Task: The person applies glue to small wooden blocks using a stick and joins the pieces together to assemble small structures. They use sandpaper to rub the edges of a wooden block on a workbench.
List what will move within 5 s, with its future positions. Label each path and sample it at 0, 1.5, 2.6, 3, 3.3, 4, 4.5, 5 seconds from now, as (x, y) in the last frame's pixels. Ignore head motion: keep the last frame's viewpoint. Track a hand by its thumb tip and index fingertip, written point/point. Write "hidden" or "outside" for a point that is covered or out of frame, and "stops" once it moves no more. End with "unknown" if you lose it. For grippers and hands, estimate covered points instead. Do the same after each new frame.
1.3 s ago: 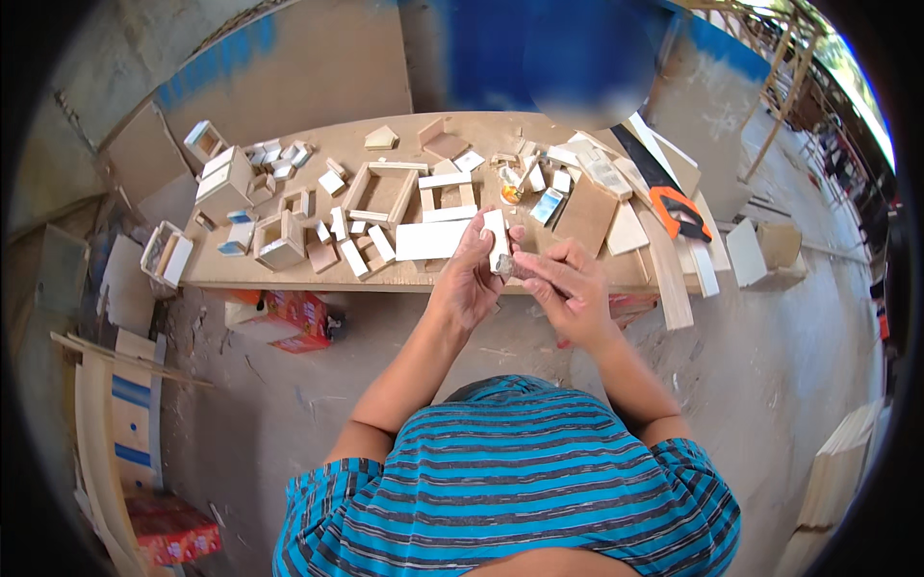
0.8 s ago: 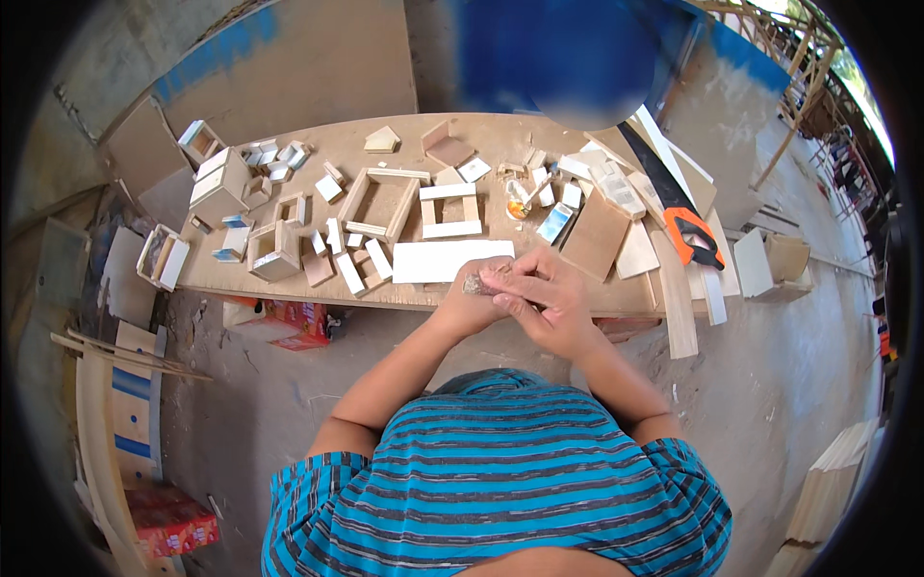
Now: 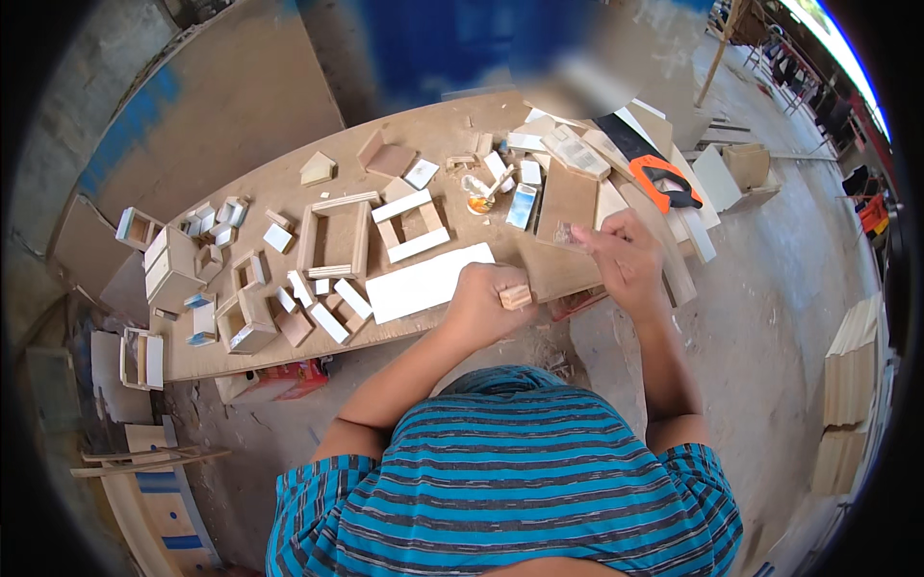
small wooden block with white face: (515, 297) (478, 326) (437, 335) (424, 326) (357, 338) (329, 328) (339, 288) (346, 283)
reddish-brown sandpaper: (564, 234) (519, 253) (524, 254) stops
square wooden frame with two white rails: (410, 225) (410, 225) (410, 225) (410, 225) (410, 225) (408, 223) (379, 235) (378, 272)
left hand: (534, 296)/(518, 296) (481, 328)/(476, 310) (430, 322)/(447, 295) (418, 328)/(416, 287) (356, 345)/(348, 327) (334, 331)/(324, 314) (341, 297)/(341, 278) (356, 296)/(343, 277)
right hand: (564, 265)/(562, 256) (523, 254)/(523, 245) (502, 268)/(488, 265) (541, 250)/(534, 235) (527, 255)/(526, 245) (437, 243)/(426, 230) (425, 232)/(402, 226) (464, 291)/(430, 273)

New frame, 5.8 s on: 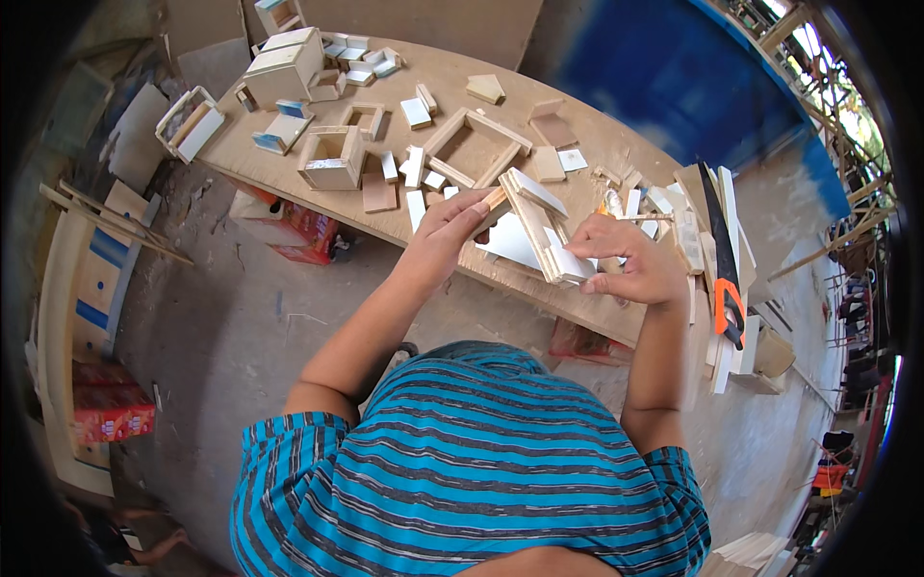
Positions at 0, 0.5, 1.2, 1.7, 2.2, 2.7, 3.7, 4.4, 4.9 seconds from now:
small wooden block with white face: (488, 208) (487, 260) (465, 272) (427, 288) (450, 263) (459, 267) (479, 188) (334, 95) (245, 218)
square wooden frame with two white rails: (546, 226) (551, 259) (547, 271) (608, 338) (653, 264) (655, 253) stops
miniature wooden bench with long white top: (517, 242) (517, 242) (517, 242) (517, 242) (517, 242) (517, 242) (546, 188) (511, 21) (460, 42)
left hand: (486, 204)/(504, 197) (486, 244)/(507, 240) (465, 258)/(481, 233) (433, 270)/(446, 269) (469, 271)/(455, 259) (476, 272)/(465, 258) (481, 205)/(477, 183) (356, 90)/(356, 67) (263, 209)/(254, 194)
right hand: (585, 298)/(566, 254) (595, 323)/(572, 284) (594, 269)/(568, 261) (637, 320)/(621, 310) (672, 279)/(668, 269) (598, 304)/(604, 293) (577, 257)/(581, 236) (534, 74)/(542, 65) (480, 74)/(491, 74)

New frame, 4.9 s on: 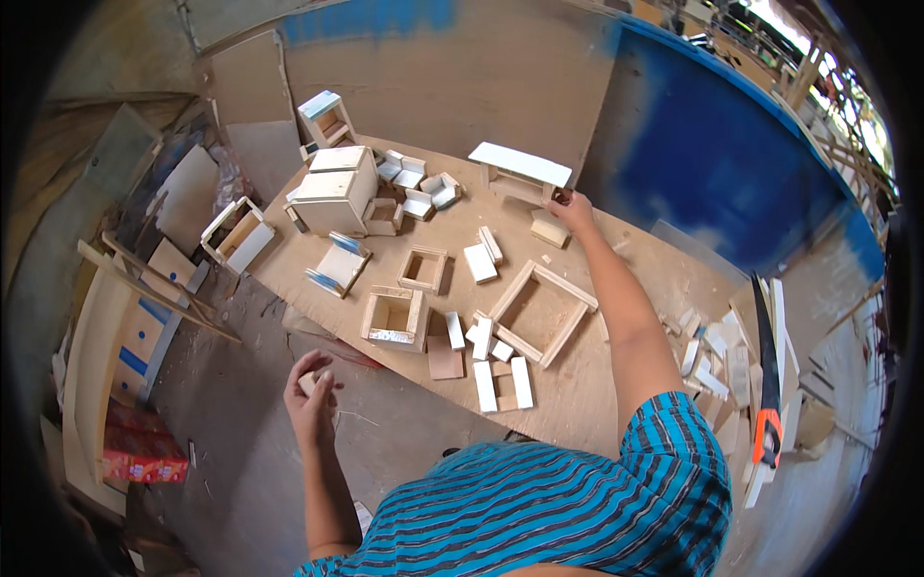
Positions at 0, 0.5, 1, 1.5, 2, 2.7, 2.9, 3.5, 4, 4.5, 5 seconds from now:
small wooden block with white face: (309, 384) (301, 438) (372, 407) (525, 420) (584, 399) (586, 406) (607, 399) (594, 390) (587, 393) (605, 400) (620, 419)
small wooden frame with two short white rails: (502, 385) (502, 385) (502, 385) (502, 385) (509, 381) (555, 408) (558, 409) (575, 422) stops
left hand: (328, 377)/(316, 356) (315, 426)/(300, 411) (361, 397)/(379, 378) (519, 426)/(529, 402) (504, 414)/(521, 389) (526, 401)/(539, 372) (533, 398)/(543, 377) (568, 406)/(582, 378) (577, 403)/(590, 381) (599, 399)/(607, 375) (600, 408)/(604, 386)
right hand: (541, 204)/(551, 201) (533, 208)/(546, 201) (574, 188)/(584, 172) (523, 433)/(520, 425) (584, 408)/(593, 394) (590, 418)/(594, 403) (604, 414)/(611, 397) (589, 403)/(602, 382) (583, 408)/(596, 386) (602, 423)/(602, 402) (621, 439)/(633, 421)

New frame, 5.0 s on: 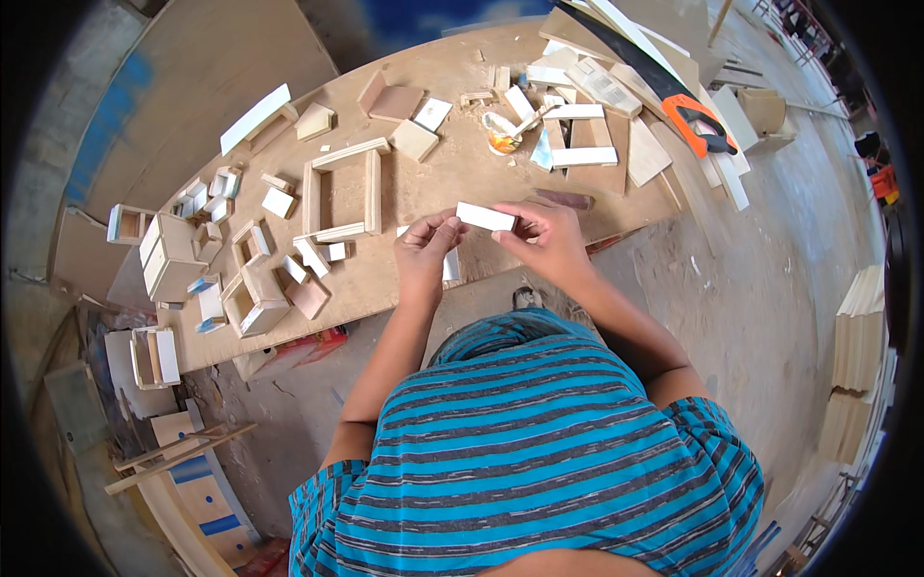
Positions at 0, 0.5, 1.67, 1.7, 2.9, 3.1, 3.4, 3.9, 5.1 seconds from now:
small wooden block with white face: (485, 218) (508, 230) (502, 238) (502, 242) (537, 217) (537, 212) (539, 211) (545, 231) (554, 190)
reddish-brown sandpaper: (564, 199) (564, 199) hidden hidden (537, 224) (535, 225) (532, 225) (536, 222) (541, 217)
left hand: (457, 224)/(449, 202) (500, 248)/(500, 222) (507, 268)/(504, 241) (505, 270)/(501, 242) (534, 235)/(525, 210) (531, 234)/(525, 209) (528, 237)/(520, 205) (543, 252)/(521, 210) (545, 248)/(518, 205)
right hand: (498, 237)/(495, 211) (503, 243)/(505, 220) (504, 258)/(491, 243) (503, 262)/(489, 248) (541, 200)/(539, 185) (541, 211)/(536, 191) (538, 220)/(535, 206) (543, 231)/(541, 214) (544, 195)/(546, 177)

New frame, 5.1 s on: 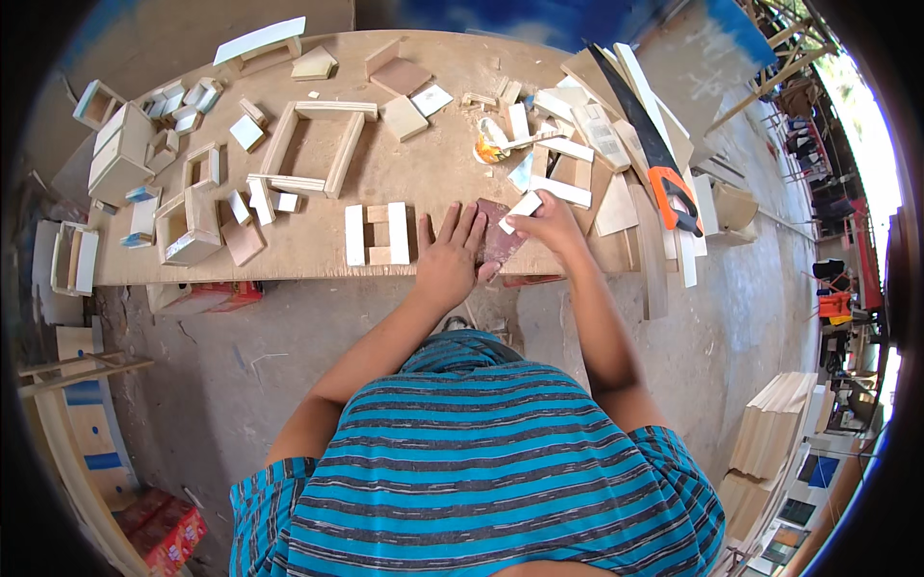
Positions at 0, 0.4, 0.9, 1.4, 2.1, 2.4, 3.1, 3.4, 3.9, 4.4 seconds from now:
small wooden block with white face: (520, 212) (490, 223) (490, 221) (502, 213) (518, 203) (520, 215) (462, 152) (474, 148) (475, 147) (450, 148)
reddish-brown sandpaper: (498, 234) (489, 238) (490, 243) (491, 237) (499, 231) (502, 221) (514, 205) stops
thin wooden glue stick: (533, 140) (533, 140) (533, 140) (533, 140) (533, 140) (533, 140) (531, 141) (538, 132) (551, 136) (583, 140)
left hand: (492, 265)/(480, 215) (493, 262)/(473, 211) (493, 264)/(471, 211) (496, 264)/(473, 212) (495, 264)/(473, 210) (501, 244)/(481, 189) (483, 176)/(455, 137) (492, 173)/(473, 132) (485, 169)/(475, 135) (465, 164)/(452, 137)
right hand: (510, 213)/(515, 198) (494, 238)/(503, 225) (498, 236)/(504, 223) (500, 231)/(489, 213) (517, 208)/(515, 205) (539, 212)/(525, 197) (506, 150)/(517, 133) (516, 134)/(516, 138) (575, 120)/(561, 128) (619, 141)/(600, 135)

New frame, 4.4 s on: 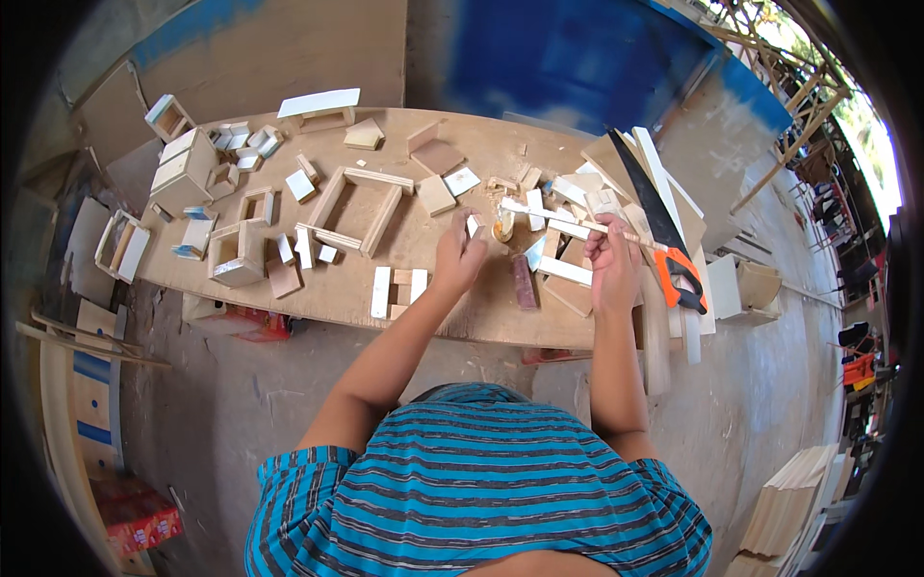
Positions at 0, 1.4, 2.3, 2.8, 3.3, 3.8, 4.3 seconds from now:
small wooden block with white face: (472, 226) (466, 220) (460, 230) (432, 243) (412, 250) (414, 249) (445, 248)
thin wooden glue stick: (577, 224) (540, 272) (551, 262) (564, 213) (534, 194) (521, 200) (521, 200)
left hand: (483, 242)/(475, 217) (464, 239)/(465, 218) (458, 246)/(457, 221) (436, 259)/(434, 230) (420, 254)/(410, 240) (407, 250)/(404, 243) (388, 287)/(369, 252)
right hand: (616, 224)/(599, 219) (553, 283)/(545, 270) (587, 269)/(573, 262) (577, 208)/(568, 211) (526, 193)/(533, 203) (501, 246)/(526, 209) (445, 247)/(450, 243)

